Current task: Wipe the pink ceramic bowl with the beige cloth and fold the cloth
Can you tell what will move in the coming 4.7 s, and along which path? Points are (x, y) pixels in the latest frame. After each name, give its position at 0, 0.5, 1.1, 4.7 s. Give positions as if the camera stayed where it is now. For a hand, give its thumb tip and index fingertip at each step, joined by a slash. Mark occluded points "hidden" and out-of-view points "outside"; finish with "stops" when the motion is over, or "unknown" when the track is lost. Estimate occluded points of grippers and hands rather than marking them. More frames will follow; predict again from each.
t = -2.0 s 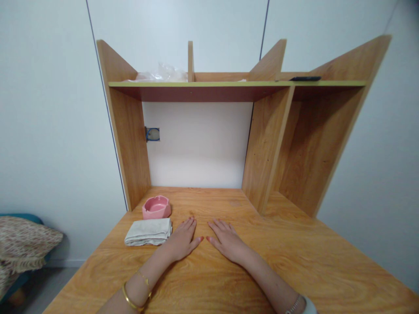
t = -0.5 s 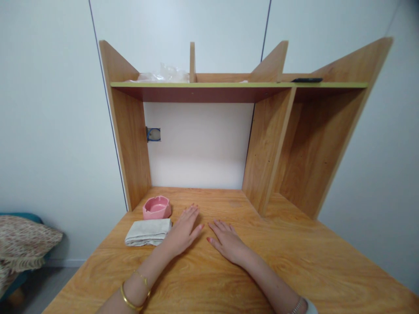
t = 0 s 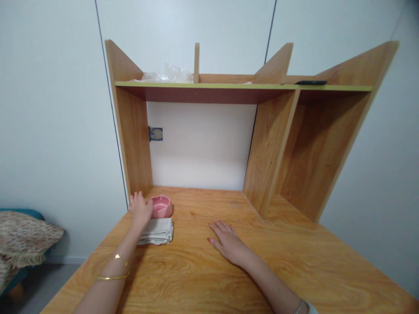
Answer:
pink ceramic bowl: (160, 207) (167, 206) (175, 205) (209, 215)
beige cloth: (156, 231) (156, 231) (156, 231) (160, 198)

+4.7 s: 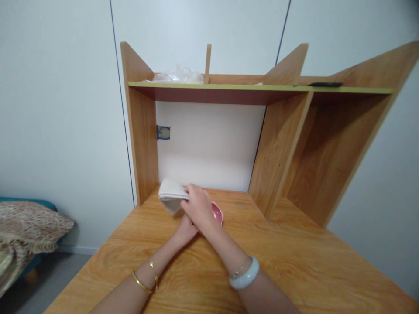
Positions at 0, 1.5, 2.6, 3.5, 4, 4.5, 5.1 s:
pink ceramic bowl: (216, 215) (209, 218) (209, 219) (211, 221) (206, 219) (211, 211) (206, 218)
beige cloth: (174, 195) (255, 213) (247, 230) (230, 222) (241, 224) stops
left hand: (207, 218)/(203, 203) (207, 218)/(200, 202) (206, 220)/(200, 202) (215, 229)/(211, 205) (205, 219)/(198, 198) (216, 229)/(205, 206) (204, 228)/(198, 203)
right hand: (185, 201)/(182, 194) (268, 205)/(271, 208) (250, 227)/(252, 220) (222, 220)/(231, 205) (216, 219)/(225, 204) (217, 216)/(222, 206) (215, 217)/(227, 203)

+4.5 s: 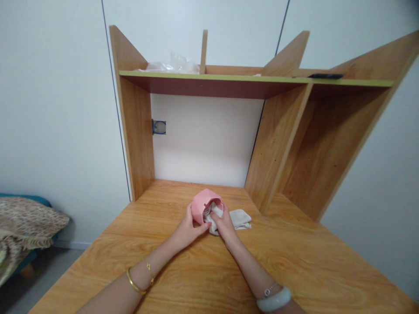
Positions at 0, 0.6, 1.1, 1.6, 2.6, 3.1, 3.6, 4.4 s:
pink ceramic bowl: (206, 206) (201, 212) (203, 208) (205, 206) (203, 207) (205, 207) (203, 216) (204, 206)
left hand: (211, 223)/(200, 201) (199, 222)/(194, 198) (201, 215)/(191, 193) (208, 223)/(199, 203) (199, 211)/(190, 193) (207, 223)/(198, 203) (203, 228)/(198, 200) (206, 222)/(197, 199)
right hand: (212, 210)/(217, 200) (210, 212)/(223, 198) (216, 211)/(222, 198) (211, 210)/(223, 198) (216, 211)/(225, 194) stops

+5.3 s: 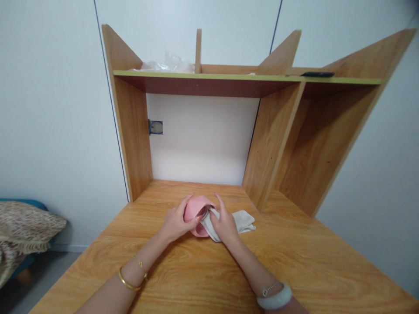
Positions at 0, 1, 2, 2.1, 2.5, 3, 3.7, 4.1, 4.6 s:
pink ceramic bowl: (198, 213) (203, 207) (200, 212) (201, 208) (204, 204) (202, 209) (199, 216) (207, 203) (201, 207)
left hand: (199, 218)/(193, 195) (204, 224)/(196, 204) (198, 217)/(187, 190) (199, 215)/(186, 189) (207, 223)/(193, 196) (204, 225)/(195, 197) (200, 220)/(194, 195) (206, 222)/(191, 192) (202, 221)/(193, 194)
right hand: (212, 212)/(215, 195) (212, 210)/(221, 195) (213, 211)/(219, 193) (214, 209)/(220, 193) (215, 207)/(221, 195) (212, 208)/(223, 195) (211, 212)/(217, 194) (218, 206)/(222, 200) (213, 208)/(218, 198)

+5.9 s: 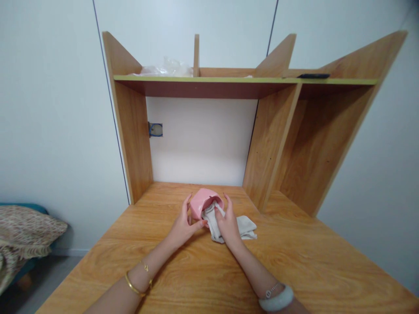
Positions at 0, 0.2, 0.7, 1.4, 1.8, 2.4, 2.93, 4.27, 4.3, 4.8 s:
pink ceramic bowl: (206, 203) (205, 204) (203, 212) (201, 212) (193, 210) (192, 201) (202, 206) (247, 208) (248, 208) (251, 208)
beige cloth: (240, 227) (239, 227) (240, 228) (242, 227) (241, 226) (234, 226) (215, 230) stops
left hand: (206, 220)/(192, 195) (207, 222)/(194, 198) (204, 227)/(196, 199) (200, 223)/(193, 200) (190, 210)/(184, 201) (184, 201)/(184, 203) (192, 204)/(192, 202) (197, 210)/(205, 219) stops
right hand: (218, 210)/(224, 195) (217, 209)/(223, 195) (213, 212)/(223, 197) (214, 207)/(224, 195) (217, 205)/(224, 196) (209, 213)/(208, 207) (212, 208)/(206, 208) unknown

